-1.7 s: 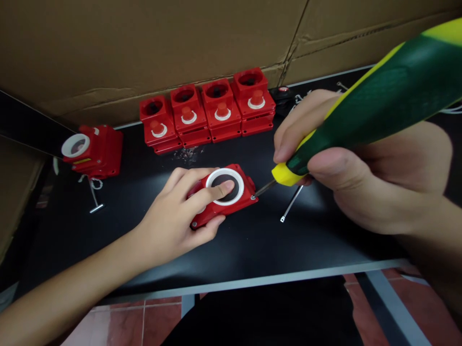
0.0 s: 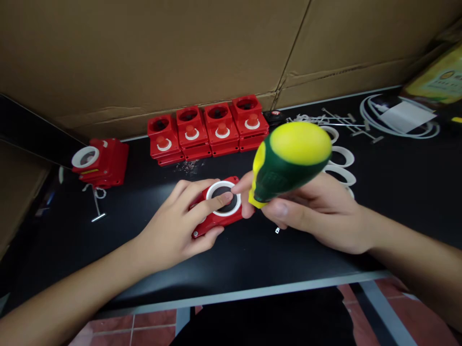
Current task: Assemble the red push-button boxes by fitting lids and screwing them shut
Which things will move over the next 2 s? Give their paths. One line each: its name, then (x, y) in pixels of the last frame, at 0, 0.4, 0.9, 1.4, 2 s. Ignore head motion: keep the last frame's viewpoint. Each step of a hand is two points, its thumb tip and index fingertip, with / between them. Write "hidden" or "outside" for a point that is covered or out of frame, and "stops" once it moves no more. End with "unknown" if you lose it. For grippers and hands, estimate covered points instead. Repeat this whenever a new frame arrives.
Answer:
green and yellow screwdriver: (283, 165) (284, 184) (281, 175) (292, 196) (277, 161)
right hand: (259, 213)/(239, 211) (249, 233)/(253, 210) (259, 210)/(244, 214) (246, 232)/(261, 202) (263, 199)/(250, 216)

